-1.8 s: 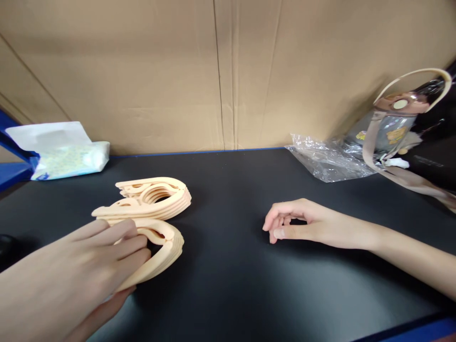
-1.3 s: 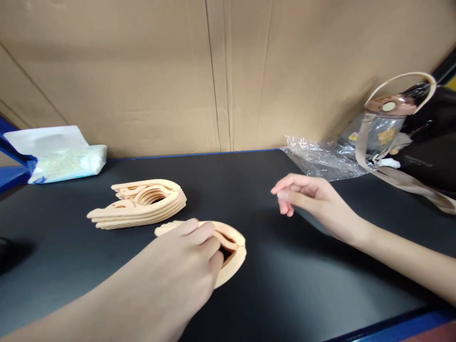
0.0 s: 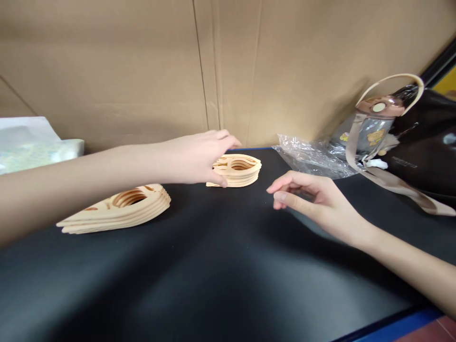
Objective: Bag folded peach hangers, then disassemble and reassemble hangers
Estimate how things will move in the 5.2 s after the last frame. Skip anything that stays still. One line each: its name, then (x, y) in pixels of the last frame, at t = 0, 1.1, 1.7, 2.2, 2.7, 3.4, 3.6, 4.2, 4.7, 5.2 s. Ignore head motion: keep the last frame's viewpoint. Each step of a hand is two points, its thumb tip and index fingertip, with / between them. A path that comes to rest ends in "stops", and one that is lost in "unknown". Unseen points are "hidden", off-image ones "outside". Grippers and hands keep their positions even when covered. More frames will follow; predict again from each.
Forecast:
clear plastic bag: (313, 157) (313, 157) (313, 157) (313, 157) (297, 183) (257, 246) (248, 259) (256, 259) (249, 254) (242, 249)
left hand: (228, 185)/(237, 152) (214, 190)/(202, 182) (218, 187)/(199, 186) (218, 210)/(209, 206) (216, 245)/(225, 240) (222, 268)/(231, 244) (234, 312)/(232, 235) (205, 284)/(224, 226) (217, 309)/(233, 237) (208, 307)/(223, 228)
right hand: (272, 194)/(268, 194) (243, 187)/(239, 182) (239, 188)/(237, 177) (294, 155)/(298, 147) unknown

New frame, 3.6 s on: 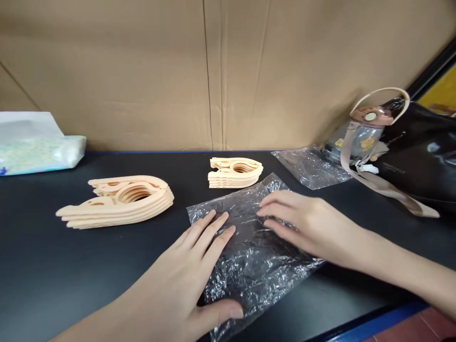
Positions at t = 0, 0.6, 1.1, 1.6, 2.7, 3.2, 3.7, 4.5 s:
clear plastic bag: (253, 252) (259, 253) (252, 249) (245, 244) (243, 247) (243, 247) (243, 247) (243, 259)
folded peach hanger: hidden hidden hidden hidden (235, 167) (290, 178) (311, 222) (264, 217)
left hand: (237, 305)/(235, 232) (207, 281)/(227, 223) (220, 303)/(237, 232) (210, 301)/(227, 224) (200, 259)/(207, 204) (200, 254)/(205, 203) (200, 251)/(208, 202) (206, 258)/(209, 203)
right hand: (271, 224)/(262, 223) (263, 243)/(262, 235) (249, 308)/(209, 260) (243, 300)/(210, 241) (239, 181)/(232, 153) (295, 191)/(284, 159) (314, 236)/(293, 201) (273, 234)/(261, 198)

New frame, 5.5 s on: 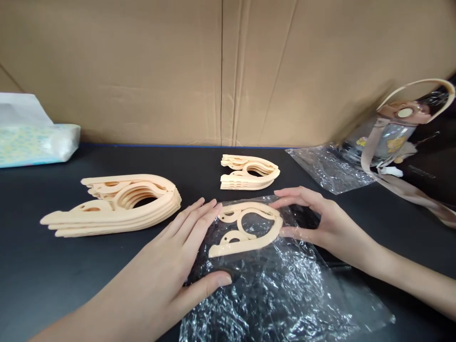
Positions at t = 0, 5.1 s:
folded peach hanger: (247, 228) (238, 230)

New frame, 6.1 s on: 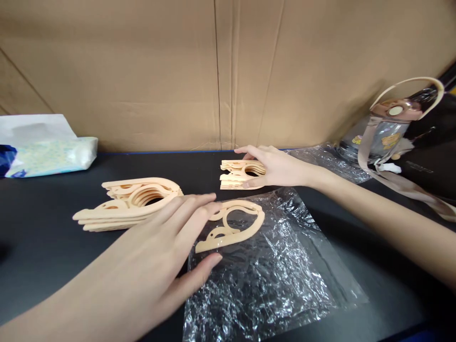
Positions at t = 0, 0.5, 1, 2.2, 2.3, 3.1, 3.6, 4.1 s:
folded peach hanger: (244, 170) (299, 188) (329, 223) (263, 266) (259, 268) (245, 278) (235, 275) (234, 278)
left hand: (210, 263)/(217, 217) (215, 241)/(222, 210) (209, 245)/(229, 213) (216, 324)/(230, 218) (220, 331)/(230, 220) (221, 318)/(234, 228) (220, 322)/(236, 230) (220, 320)/(237, 231)
right hand: (241, 188)/(234, 153) (297, 207)/(274, 161) (334, 230)/(299, 204) (302, 270)/(266, 216) (295, 271)/(261, 215) (310, 283)/(265, 222) (307, 267)/(265, 209) (295, 202)/(282, 176)

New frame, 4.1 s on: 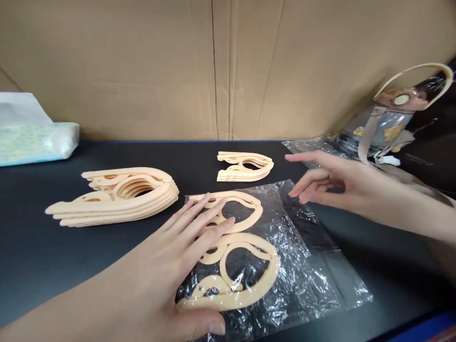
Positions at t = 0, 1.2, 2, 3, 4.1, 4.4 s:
folded peach hanger: hidden (243, 162) (328, 215) (276, 213) (235, 215) (233, 216)
left hand: (217, 318)/(235, 224) (221, 234)/(224, 198) (235, 271)/(233, 205) (216, 251)/(219, 194) (225, 236)/(220, 192) (226, 237)/(221, 192)
right hand: (299, 194)/(283, 166) (241, 177)/(229, 144) (330, 232)/(298, 189) (301, 229)/(287, 179) (269, 218)/(264, 185) (266, 218)/(259, 187)

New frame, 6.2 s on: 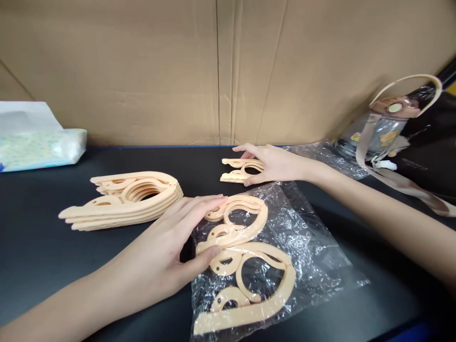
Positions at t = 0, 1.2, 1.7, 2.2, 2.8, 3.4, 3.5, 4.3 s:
folded peach hanger: (244, 167) (345, 224) (303, 251) (295, 251) (297, 257) (297, 257) (297, 257) hidden
right hand: (245, 185)/(232, 153) (351, 239)/(321, 205) (318, 268)/(298, 232) (320, 248)/(293, 195) (291, 208)/(302, 203) (326, 233)/(316, 223) (338, 252)/(315, 230) unknown

